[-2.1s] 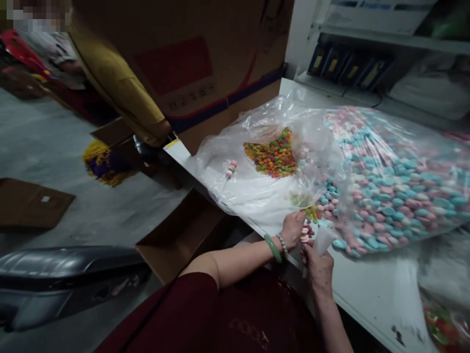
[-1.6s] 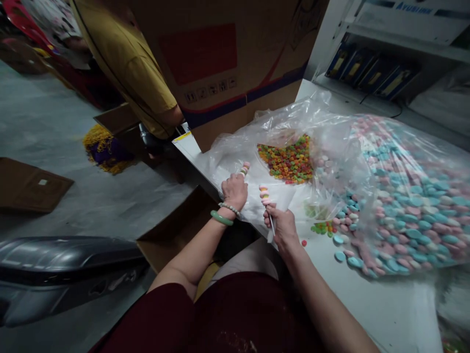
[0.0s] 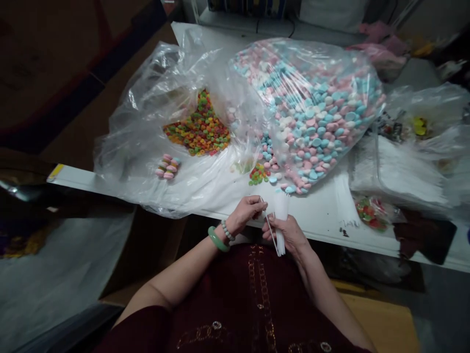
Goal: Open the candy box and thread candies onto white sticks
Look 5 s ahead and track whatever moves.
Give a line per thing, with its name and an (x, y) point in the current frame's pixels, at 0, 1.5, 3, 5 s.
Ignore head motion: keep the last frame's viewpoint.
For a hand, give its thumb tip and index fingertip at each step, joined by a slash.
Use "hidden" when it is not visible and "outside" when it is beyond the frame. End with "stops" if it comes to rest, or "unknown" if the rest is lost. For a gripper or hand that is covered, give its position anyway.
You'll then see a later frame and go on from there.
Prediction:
bundle of white sticks: (281, 218) (299, 205) (285, 213) (425, 226)
white stick: (270, 227) hidden (279, 209) (409, 209)
left hand: (271, 204)/(261, 212) (248, 201)/(248, 203) (281, 197)/(274, 204) (274, 208)/(274, 210)
right hand: (267, 218)/(266, 220) (286, 207)/(287, 206) (272, 215)/(272, 215) (394, 213)/(394, 210)

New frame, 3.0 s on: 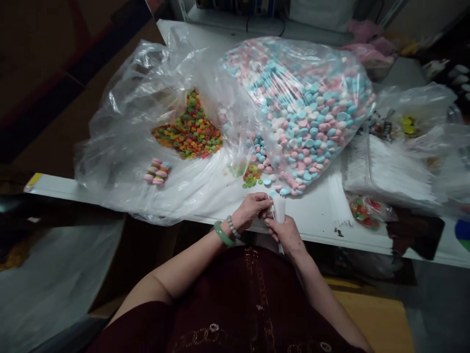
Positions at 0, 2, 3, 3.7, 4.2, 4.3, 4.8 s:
bundle of white sticks: (279, 216) (416, 224) (311, 213) (312, 213) (313, 214) (312, 213) (307, 211)
white stick: (273, 213) (401, 207) (297, 204) (297, 203) (298, 205) (297, 203) hidden
left hand: (275, 200)/(268, 207) (268, 211)/(269, 213) (269, 210)/(271, 204) (278, 214)/(281, 206) (266, 197)/(267, 194) (266, 207)/(271, 202) (266, 210)/(272, 205)
right hand: (266, 218)/(267, 219) (386, 212)/(387, 209) (295, 212)/(296, 210) (297, 212)/(299, 210) (297, 212)/(298, 210) (297, 212)/(298, 210) (294, 213)/(294, 211)

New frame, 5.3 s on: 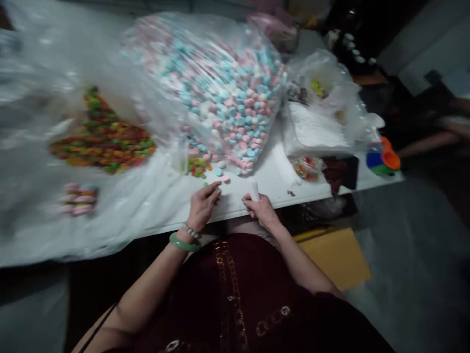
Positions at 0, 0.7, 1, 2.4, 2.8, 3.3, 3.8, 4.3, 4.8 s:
bundle of white sticks: (254, 194) (234, 200) (231, 198) (239, 195) (233, 197) (258, 190) (259, 189) (257, 189) (255, 195)
white stick: hidden (218, 202) (219, 202) (229, 203) (223, 203) (246, 193) (247, 192) (245, 192) (243, 198)
blue marshmallow: hidden (181, 198) (189, 201) (210, 200) (203, 203) (233, 189) (237, 187) (237, 186) (234, 192)
pale pink marshmallow: (225, 179) (225, 179) (225, 179) (225, 179) (225, 179) (225, 179) (225, 179) (222, 183) (219, 186)
left hand: (220, 191)/(222, 184) (202, 183)/(207, 184) (209, 188)/(213, 188) (206, 194)/(210, 194) (212, 191)/(209, 196) (224, 185)/(225, 183) (218, 175)/(220, 173) (229, 178)/(233, 177) (223, 179)/(224, 175)
right hand: (244, 203)/(244, 201) (224, 209)/(223, 207) (224, 208)/(224, 209) (227, 204)/(230, 204) (223, 207)/(225, 207) (242, 195)/(247, 194) (244, 193)/(248, 192) (244, 193)/(247, 193) (242, 200)/(244, 200)

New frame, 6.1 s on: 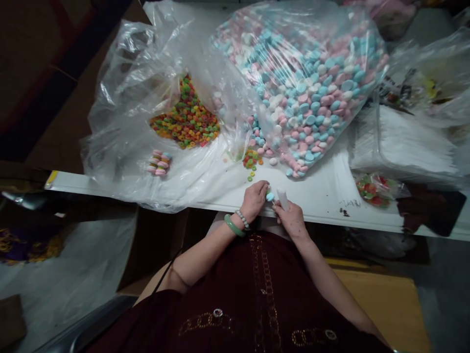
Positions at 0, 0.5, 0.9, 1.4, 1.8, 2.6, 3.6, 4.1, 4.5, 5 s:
bundle of white sticks: (283, 201) (277, 192) (290, 196) (288, 195) (286, 197) (279, 198) (280, 197) (278, 192) (278, 193) (296, 194)
white stick: (272, 201) (271, 195) (277, 200) (276, 200) (274, 201) (268, 202) (267, 199) (267, 195) (266, 196) (283, 196)
blue marshmallow: (270, 197) (270, 192) (276, 196) (274, 196) (273, 197) (266, 199) (265, 196) (265, 192) (265, 193) (282, 191)
green gummy candy: hidden hidden (274, 192) (271, 192) (271, 193) (264, 195) (263, 192) hidden hidden hidden
pale pink marshmallow: (268, 189) (270, 188) (272, 188) (269, 188) (268, 190) (262, 193) (260, 189) (262, 187) (267, 186) (280, 183)
yellow-green gummy candy: hidden hidden hidden hidden hidden (259, 187) (256, 182) (264, 181) (270, 180) (278, 179)
left hand: (267, 185)/(272, 187) (269, 185)/(274, 186) (250, 182)/(251, 181) (253, 174)/(256, 175) (255, 183)/(258, 185) (262, 184)/(260, 190) (260, 177)/(255, 187) (262, 178)/(257, 186) (266, 177)/(264, 183) (266, 167)/(264, 168)
right hand: (272, 205)/(272, 205) (268, 198)/(269, 200) (277, 202)/(279, 203) (275, 202)/(278, 203) (274, 203)/(277, 204) (268, 204)/(269, 205) (268, 202)/(268, 203) (266, 198)/(266, 198) (264, 199)/(268, 200) (278, 196)/(283, 196)

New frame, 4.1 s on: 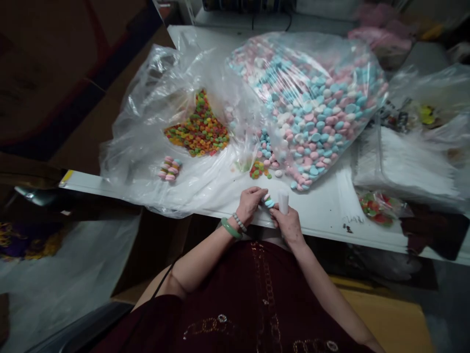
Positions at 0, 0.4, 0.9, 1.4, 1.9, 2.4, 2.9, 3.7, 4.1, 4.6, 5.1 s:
bundle of white sticks: (283, 204) (282, 205) (300, 207) (299, 203) (310, 209) (305, 206) (306, 206) (305, 205) (288, 211) (283, 210) (282, 210)
white stick: (271, 206) (269, 207) (287, 208) (285, 206) (297, 205) (292, 205) (292, 204) (291, 204) (274, 214) stops
blue marshmallow: (269, 203) (269, 204) (286, 203) (284, 203) (296, 201) (292, 200) (292, 200) (291, 200) (272, 210) stops
pale pink marshmallow: (267, 197) (268, 197) (283, 195) (281, 195) (296, 192) (290, 193) (291, 193) (289, 192) (269, 202) stops
yellow-green gummy candy: (269, 192) (275, 192) (282, 191) (280, 191) (295, 188) hidden hidden hidden (267, 197) stops
pink marshmallow: hidden hidden hidden hidden hidden (267, 196) (267, 196) hidden hidden (259, 191) (262, 193)
left hand: (268, 189)/(262, 196) (272, 189)/(269, 195) (272, 179)/(270, 180) (259, 154)/(258, 154) (284, 187)/(285, 184) (259, 190)/(261, 189) (271, 211)/(272, 211) (258, 195)/(263, 190) (255, 195)/(261, 189) (260, 187)/(262, 185) (262, 191)/(265, 189)
right hand: (270, 209)/(270, 209) (268, 210)/(272, 211) (283, 208)/(287, 208) (283, 207)/(286, 208) (294, 206)/(296, 208) (289, 205)/(293, 207) (290, 205)/(293, 207) (289, 205)/(292, 206) (274, 217)/(275, 218) (270, 216)/(271, 217) (271, 217)/(271, 219)

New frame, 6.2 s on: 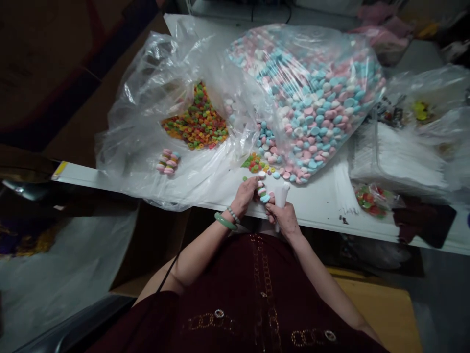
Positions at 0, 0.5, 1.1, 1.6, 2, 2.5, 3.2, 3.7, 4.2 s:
bundle of white sticks: (281, 197) (276, 197) (200, 182) (228, 190) (257, 193) (294, 194) (310, 192) (308, 195) (298, 202)
white stick: (267, 202) (265, 201) (192, 179) (171, 170) stops
white stick: hidden hidden hidden hidden hidden (279, 220) (299, 199) (298, 201) (287, 207)
blue marshmallow: (265, 198) (264, 197) (188, 172) (169, 165) stops
pale pink marshmallow: (262, 191) (263, 189) (186, 165) (170, 157) stops
pink marshmallow: (261, 183) (261, 182) (186, 158) (170, 151) stops
left hand: (261, 178)/(266, 180) (261, 175)/(262, 180) (197, 178)/(197, 183) (164, 172)/(169, 172) (249, 189)/(246, 197) (268, 185)/(261, 194) (267, 184)/(270, 183) (270, 197)/(276, 192) (267, 193)/(274, 186)
right hand: (266, 205)/(267, 205) (261, 204)/(265, 204) (189, 192)/(192, 188) (216, 199)/(221, 197) (246, 202)/(248, 206) (274, 200)/(274, 202) (294, 192)/(296, 194) (292, 196)/(294, 196) (284, 204)/(283, 202)

